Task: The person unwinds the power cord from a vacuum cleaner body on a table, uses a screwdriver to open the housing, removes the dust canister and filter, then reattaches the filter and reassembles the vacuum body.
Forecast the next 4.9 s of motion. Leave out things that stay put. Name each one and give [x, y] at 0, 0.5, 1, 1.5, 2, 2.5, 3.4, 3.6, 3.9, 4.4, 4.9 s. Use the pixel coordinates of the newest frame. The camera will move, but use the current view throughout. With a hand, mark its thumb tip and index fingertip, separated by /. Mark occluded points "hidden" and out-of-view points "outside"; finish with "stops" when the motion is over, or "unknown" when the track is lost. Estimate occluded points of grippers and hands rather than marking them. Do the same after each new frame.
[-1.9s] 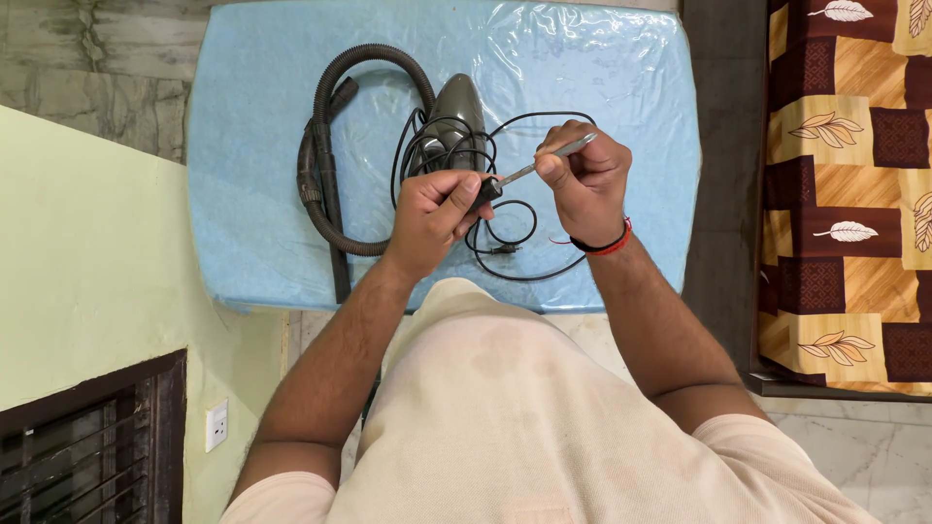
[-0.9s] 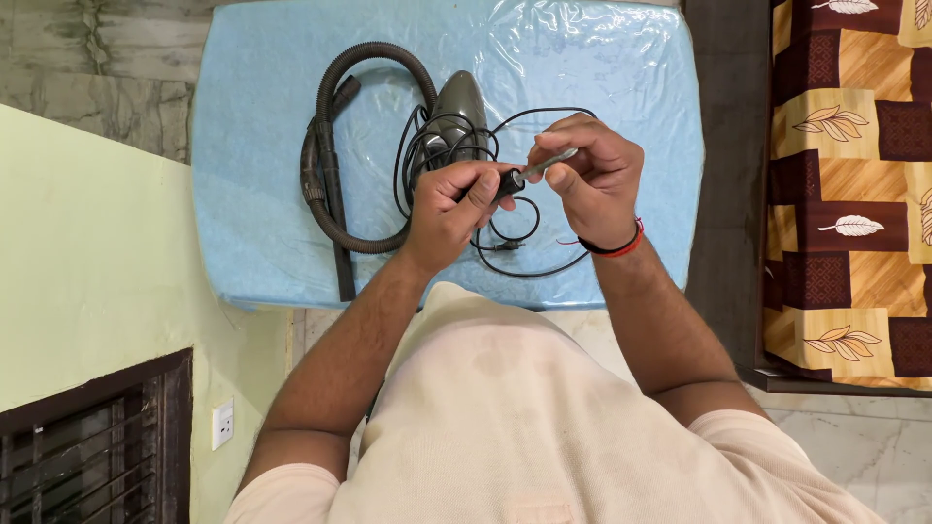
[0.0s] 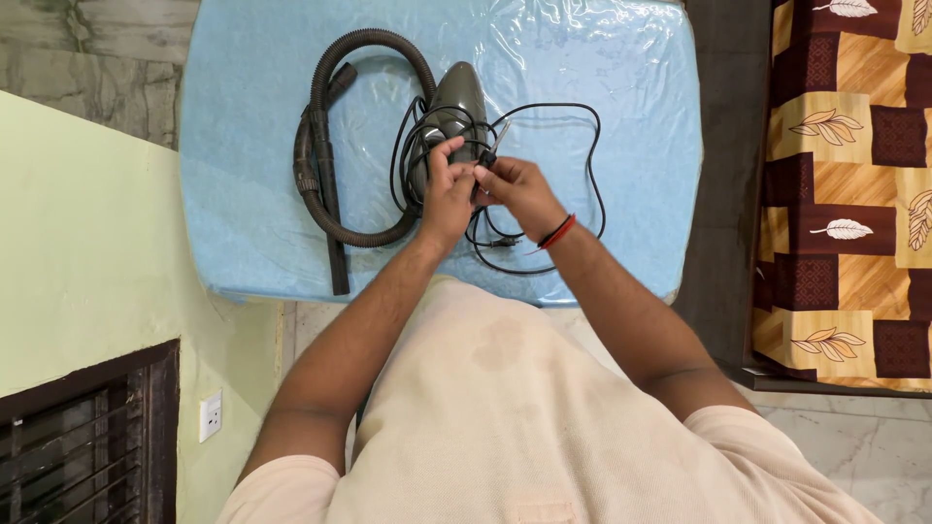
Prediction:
black-handled screwdriver: [491, 154] [573, 158] [568, 156] [551, 158] stops
grey vacuum cleaner body: [451, 146] [451, 146] [451, 146] [416, 139] [447, 132] [482, 130] [519, 130] [520, 132] [524, 136] [516, 136] [512, 141]
grey conical dust canister: [460, 87] [460, 87] [460, 87] [426, 62] [446, 56] [473, 58] [504, 57] [506, 59] [509, 62] [505, 64] [502, 66]
black power cord: [444, 143] [444, 143] [444, 143] [409, 125] [441, 115] [505, 106] [526, 104] [527, 106] [529, 111] [520, 114] [517, 115]
ribbed vacuum hose with nozzle: [349, 141] [349, 141] [349, 141] [349, 141] [349, 141] [349, 141] [359, 121] [354, 119] [339, 126] [348, 128] [312, 126]
left hand: [472, 166]/[465, 141] [462, 199]/[461, 194] [421, 187]/[421, 182] [401, 160]/[364, 138] [450, 165]/[425, 137] [481, 196]/[475, 174] [342, 199]/[324, 205] [319, 188]/[301, 190] [278, 177]/[265, 182] [355, 203]/[276, 181] [294, 195]/[230, 175]
right hand: [484, 168]/[475, 171] [559, 161]/[576, 167] [563, 150]/[582, 147] [468, 173]/[472, 145] [482, 103]/[504, 100] [496, 119]/[526, 115] [539, 129]/[592, 87] [538, 141]/[599, 105] [542, 150]/[581, 129] [535, 153]/[573, 129] [530, 162]/[574, 121]

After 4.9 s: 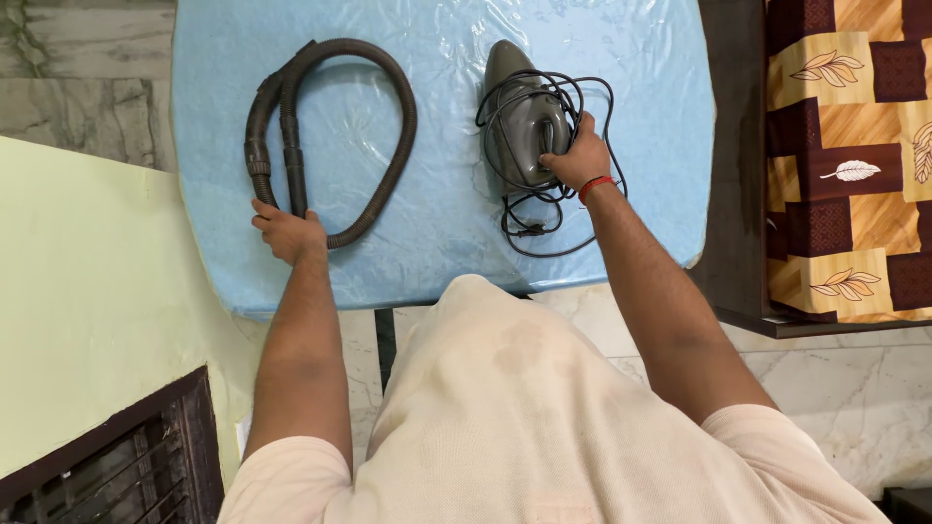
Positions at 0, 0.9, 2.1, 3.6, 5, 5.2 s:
grey vacuum cleaner body: [527, 143] [471, 144] [452, 164] [426, 176] stops
grey conical dust canister: [510, 68] [470, 76] [451, 83] [429, 98] stops
black power cord: [536, 121] [475, 129] [448, 150] [405, 166] [415, 164] [413, 170]
left hand: [311, 214]/[248, 201] [488, 146]/[457, 132] [431, 161]/[410, 149] [379, 167]/[359, 159] [393, 168]/[396, 175] [375, 168]/[383, 171]
right hand: [544, 160]/[584, 116] [464, 162]/[490, 124] [496, 229]/[501, 171] [542, 171]/[547, 164] [420, 200]/[427, 181] [456, 184]/[472, 155]

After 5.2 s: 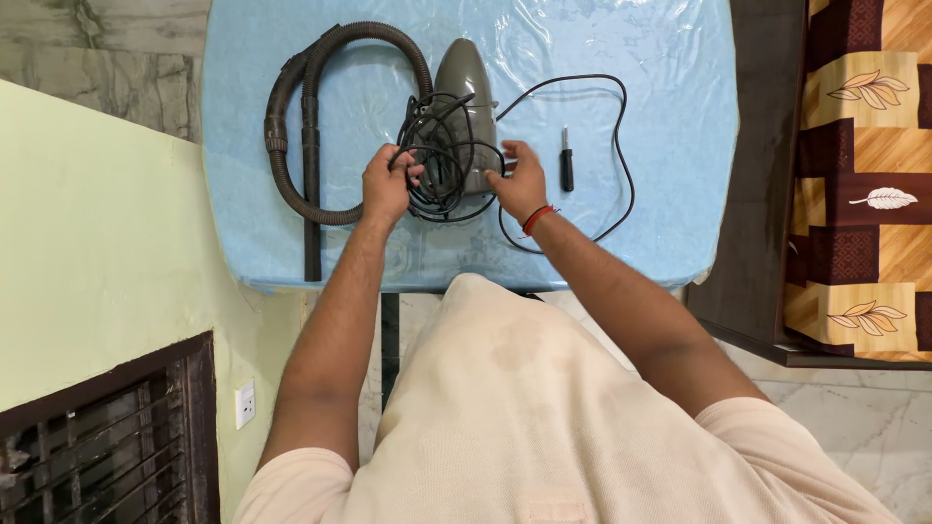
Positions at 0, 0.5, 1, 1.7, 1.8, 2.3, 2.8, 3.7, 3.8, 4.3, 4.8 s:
grey vacuum cleaner body: [459, 146] [459, 146] [459, 146] [459, 146] [459, 146] [476, 152] [472, 152] [466, 159] [465, 158] [461, 177] [445, 194]
grey conical dust canister: [462, 70] [462, 70] [462, 70] [462, 70] [462, 70] [475, 77] [474, 76] [465, 80] [465, 81] [471, 91] [478, 117]
black power cord: [441, 157] [433, 158] [429, 166] [435, 173] [437, 172] [394, 176] [396, 171] [367, 173] stops
left hand: [403, 153]/[411, 157] [424, 162]/[401, 140] [424, 171]/[419, 157] [421, 182]/[427, 150] [422, 179]/[428, 155] [373, 180]/[373, 160] [379, 164]/[351, 128] [453, 134]/[440, 137] [447, 133]/[434, 138] [442, 158]/[429, 155] [399, 153]/[405, 173]
right hand: [486, 171]/[503, 141] [458, 186]/[455, 152] [439, 199]/[440, 173] [468, 161]/[458, 152] [472, 168]/[464, 151] [459, 204]/[460, 153] [461, 187]/[462, 151] [490, 241]/[513, 224] [493, 250]/[514, 233] [543, 223]/[548, 216] [521, 212]/[493, 175]

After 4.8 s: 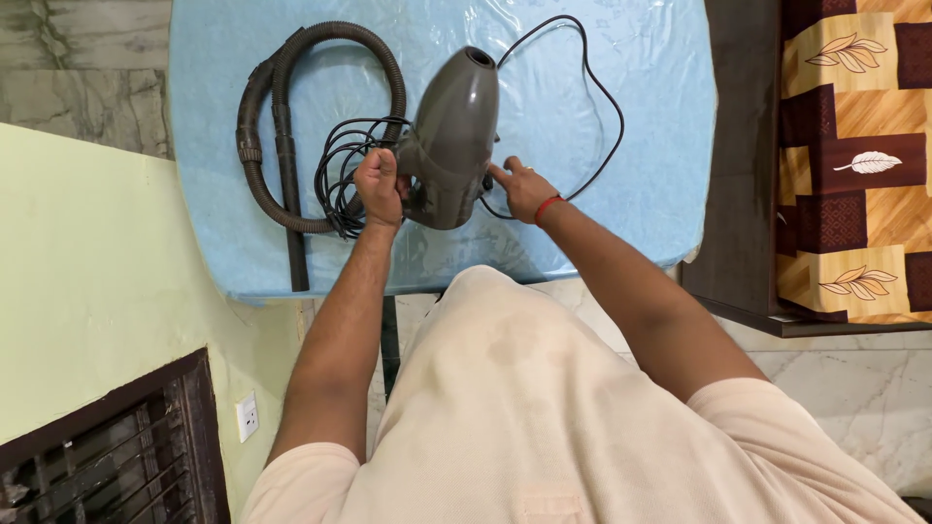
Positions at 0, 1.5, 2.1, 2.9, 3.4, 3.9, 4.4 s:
black-handled screwdriver: hidden [563, 142] [548, 167] [539, 179] [545, 167] [564, 157] [556, 152]
grey vacuum cleaner body: [440, 180] [466, 174] [472, 172] [471, 169] [467, 179] [487, 174] [482, 177]
grey conical dust canister: [462, 102] [492, 106] [454, 65] [459, 79] [480, 89] [541, 110] [520, 149]
left hand: [387, 151]/[395, 170] [416, 136]/[430, 156] [399, 130]/[424, 168] [410, 138]/[427, 170] [417, 147]/[429, 175] [447, 146]/[452, 174] [443, 153]/[452, 172]
right hand: [516, 194]/[483, 161] [544, 130]/[533, 126] [527, 163]/[516, 156] [519, 172]/[511, 167] [525, 153]/[525, 160] [590, 96]/[542, 110] [569, 115]/[530, 126]

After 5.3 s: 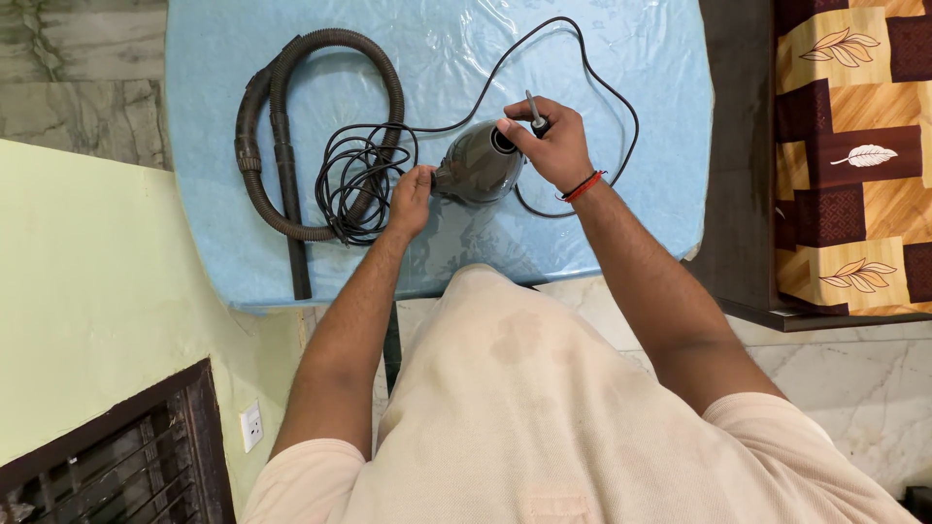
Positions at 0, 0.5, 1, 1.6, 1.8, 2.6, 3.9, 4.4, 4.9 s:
black-handled screwdriver: [537, 119] [521, 130] [517, 133] [521, 128] [518, 130] [522, 128] [607, 123] [589, 89] [625, 70]
grey vacuum cleaner body: [467, 173] [467, 173] [465, 172] [466, 171] [465, 171] [465, 171] [486, 167] [493, 162] [504, 157]
grey conical dust canister: [491, 150] [491, 146] [492, 146] [491, 143] [490, 143] [492, 142] [521, 140] [542, 129] [568, 117]
left hand: [426, 166]/[436, 170] [430, 164]/[438, 170] [431, 166]/[441, 165] [433, 161]/[444, 166] [432, 161]/[444, 165] [460, 192]/[447, 152] [472, 182]/[464, 149] [487, 176]/[477, 139] [509, 160]/[507, 116]
right hand: [504, 123]/[509, 116] [483, 157]/[497, 118] [486, 176]/[491, 112] [486, 174]/[493, 111] [477, 172]/[499, 108] [480, 155]/[516, 117] [590, 115]/[604, 111] [517, 134]/[570, 95] [559, 107]/[606, 86]

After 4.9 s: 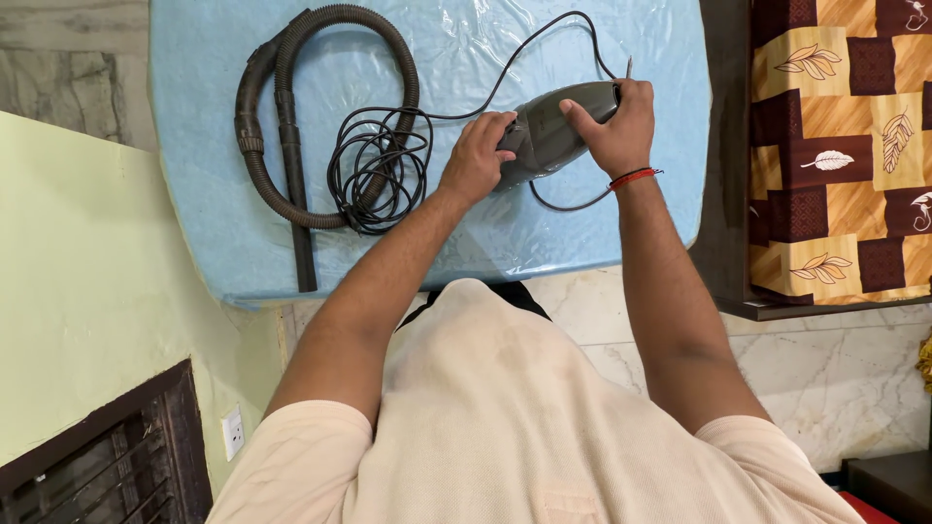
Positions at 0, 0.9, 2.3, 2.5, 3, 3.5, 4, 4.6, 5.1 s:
black-handled screwdriver: [629, 73] [633, 86] [601, 168] [598, 167] [588, 162] [578, 156] [568, 151] [548, 87] outside
grey vacuum cleaner body: [513, 154] [521, 151] [500, 153] [494, 153] [488, 148] stops
grey conical dust canister: [571, 116] [583, 121] [602, 114] [604, 112] [587, 113] [562, 108] [423, 39] [476, 41] [495, 41]
left hand: [512, 157]/[513, 113] [501, 155]/[513, 121] [462, 177]/[460, 138] [458, 181]/[446, 136] [577, 183]/[536, 83] [588, 154]/[527, 76] [473, 67]/[365, 34] [462, 61]/[437, 34] [470, 69]/[436, 48]
right hand: [564, 107]/[608, 88] [585, 102]/[610, 97] [670, 92]/[603, 79] [668, 89]/[603, 74] [597, 98]/[549, 100] [560, 92]/[532, 95] [562, 133]/[546, 113] [528, 77]/[525, 42] [500, 82]/[521, 7]

